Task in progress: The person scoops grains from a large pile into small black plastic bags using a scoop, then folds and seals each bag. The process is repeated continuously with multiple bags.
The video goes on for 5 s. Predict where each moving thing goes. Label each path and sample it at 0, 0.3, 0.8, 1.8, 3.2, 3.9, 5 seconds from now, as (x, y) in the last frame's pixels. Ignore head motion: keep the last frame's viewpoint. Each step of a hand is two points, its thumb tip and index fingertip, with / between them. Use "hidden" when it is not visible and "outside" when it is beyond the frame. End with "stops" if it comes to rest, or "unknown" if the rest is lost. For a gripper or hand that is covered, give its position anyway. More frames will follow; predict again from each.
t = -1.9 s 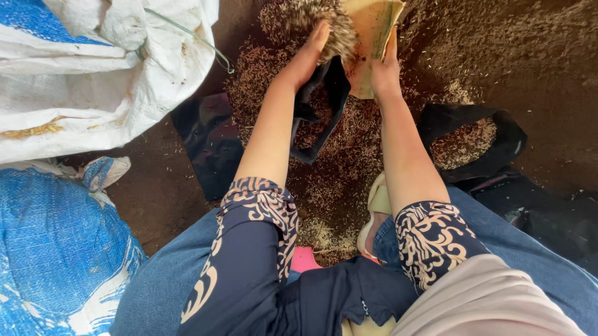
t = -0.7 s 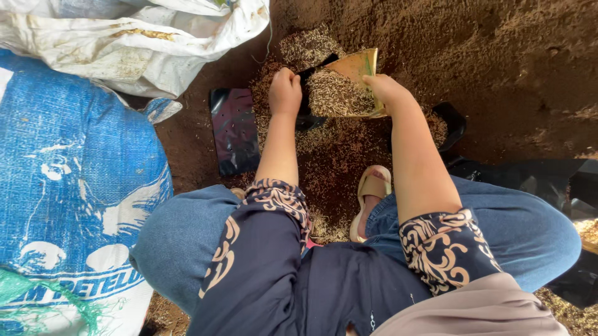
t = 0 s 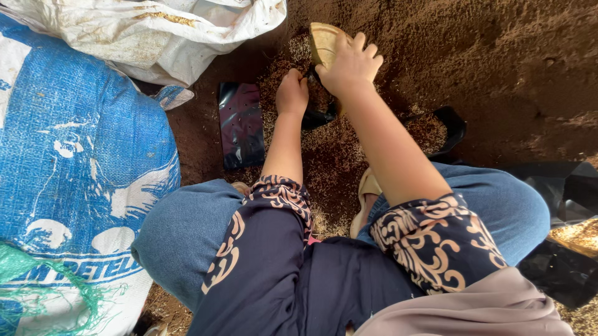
yellowish plastic scoop: (324, 49) (378, 50) (383, 97) (397, 98) (392, 61) (367, 67) (367, 67)
black plastic bag with grains: (316, 98) (317, 94) (309, 99) (309, 99) (308, 90) (319, 102) (328, 87)
left hand: (305, 77)/(299, 78) (295, 84)/(286, 87) (311, 148)/(279, 138) (355, 125)/(346, 104) (294, 85)/(277, 78) (299, 83)/(291, 92) (302, 86)/(299, 98)
right hand: (323, 69)/(348, 35) (396, 40)/(427, 18) (387, 114)/(400, 89) (394, 125)/(400, 100) (394, 69)/(410, 83) (345, 97)/(348, 109) (305, 109)/(313, 97)

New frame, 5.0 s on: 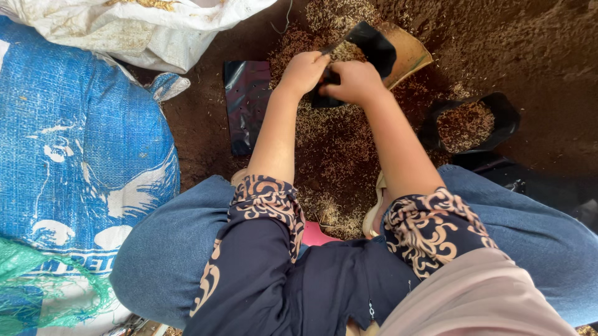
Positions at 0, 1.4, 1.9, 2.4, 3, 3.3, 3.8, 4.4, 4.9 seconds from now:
yellowish plastic scoop: (407, 54) (407, 54) (407, 54) (407, 54) (407, 54) (407, 54) (407, 54) (414, 58) (432, 37)
black plastic bag with grains: (357, 58) (334, 66) (329, 71) (350, 74) (342, 70) (330, 73) (322, 66) stops
left hand: (326, 58)/(321, 73) (326, 94)/(323, 94) (352, 137)/(346, 135) (306, 85)/(303, 83) (315, 54)/(297, 66) (301, 56)/(293, 67) (276, 53)/(280, 62) (274, 71)/(279, 73) (273, 63)/(281, 62)
right hand: (328, 88)/(337, 72) (356, 30)/(357, 30) (302, 55)/(329, 59) (356, 83)/(367, 88) (377, 42)/(393, 37) (366, 61)/(368, 59) (402, 66)/(426, 79) (414, 89)/(424, 67) (442, 51)/(451, 35)

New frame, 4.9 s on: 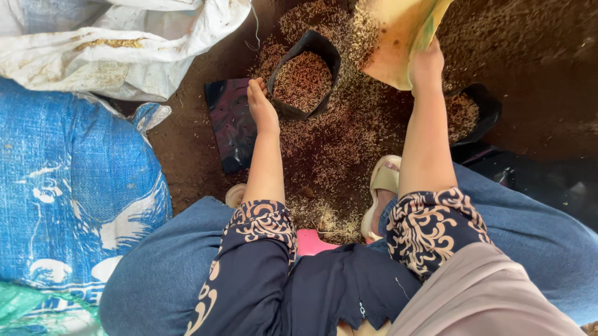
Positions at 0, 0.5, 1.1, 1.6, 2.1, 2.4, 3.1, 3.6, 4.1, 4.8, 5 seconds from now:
yellowish plastic scoop: (400, 39) (331, 32) (376, 64) stops
black plastic bag with grains: (303, 77) (303, 77) (307, 80) (426, 104) (547, 133) (540, 128) (549, 120) stops
empty black plastic bag: hidden hidden hidden hidden hidden hidden hidden hidden (236, 94) (317, 93) (332, 89)
flat black plastic bag: (231, 124) (231, 124) (231, 124) (231, 124) (231, 124) (231, 124) (231, 124) (222, 112) (237, 92) (315, 92) (329, 89)
left hand: (251, 82)/(260, 78) (245, 72)/(255, 65) (282, 90)/(270, 93) (397, 80)/(398, 67) (524, 115)/(515, 114) (520, 119)/(498, 123) (290, 130)/(280, 132) (243, 138)/(235, 135) (258, 141)/(251, 118) (305, 78)/(313, 65) (320, 73)/(328, 62)
right hand: (417, 48)/(424, 30) (376, 40)/(380, 5) (332, 81)/(354, 88) unknown

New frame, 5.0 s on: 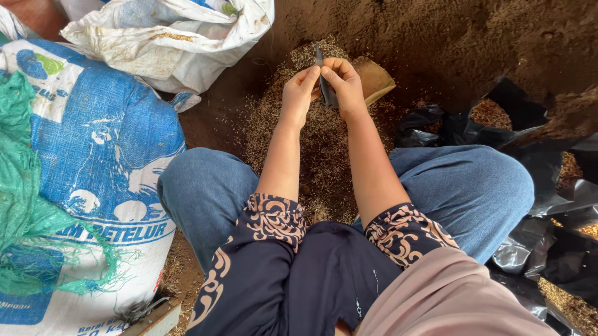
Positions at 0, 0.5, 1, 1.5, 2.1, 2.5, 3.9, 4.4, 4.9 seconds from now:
empty black plastic bag: (324, 84) (337, 72) (356, 69) (352, 64) (307, 107) (307, 106) (319, 57) (330, 57) (319, 92)
flat black plastic bag: (322, 84) (333, 69) (297, 76) (253, 93) (246, 118) stops
left hand: (315, 68)/(322, 68) (330, 66)/(335, 63) (272, 85)/(276, 86) (217, 111)/(216, 110) (294, 91)/(299, 80) (306, 85)/(308, 83) (308, 95)/(301, 95) (302, 92)/(298, 90) (279, 77)/(298, 82)
right hand: (325, 69)/(325, 64) (343, 64)/(340, 61) (381, 66)/(377, 67) (390, 62)/(386, 62) (304, 85)/(305, 91) (309, 83)/(309, 83) (313, 85)/(315, 84) (329, 83)/(331, 77) (320, 88)/(318, 90)

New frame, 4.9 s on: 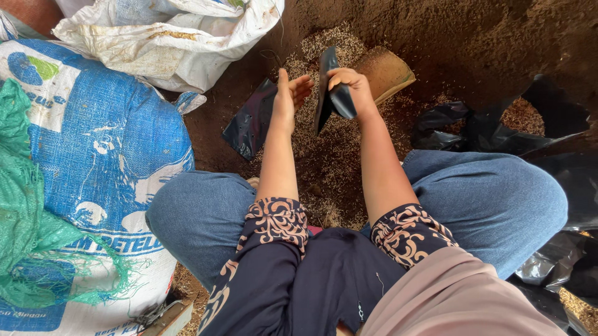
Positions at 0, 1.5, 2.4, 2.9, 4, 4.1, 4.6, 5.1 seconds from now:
empty black plastic bag: (330, 90) (327, 87) (319, 81) (319, 99) (316, 81) (318, 87) (308, 76) (322, 94)
left hand: (286, 74)/(307, 77) (315, 77)/(320, 78) (300, 82)/(302, 83) (307, 77)/(302, 81) (311, 87)/(308, 80) (308, 92)/(304, 87) (273, 102)/(270, 97) (300, 96)/(298, 94)
right hand: (331, 86)/(329, 88) (322, 78)/(325, 76) (333, 77)/(333, 76) (330, 93)/(330, 92) (352, 70)/(332, 79) (322, 89)/(316, 86) (358, 81)/(355, 76) (317, 96)/(338, 65)

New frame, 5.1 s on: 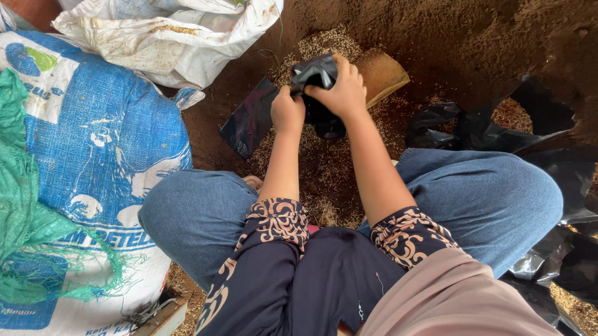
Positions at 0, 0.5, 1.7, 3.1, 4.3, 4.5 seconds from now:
yellowish plastic scoop: (382, 76) (382, 76) (382, 76) (335, 94) (371, 94) (367, 100)
empty black plastic bag: (318, 91) (314, 100) (402, 40) (354, 46) stops
left hand: (296, 93)/(294, 91) (286, 94)/(290, 93) (310, 109)/(307, 109) (302, 112)/(284, 118) (310, 114)/(289, 118) (314, 111)/(294, 115)
right hand: (313, 93)/(334, 62) (351, 89)/(351, 83) (401, 47)/(410, 54) (349, 113)/(350, 111) (384, 111)/(392, 84) (374, 113)/(382, 93)

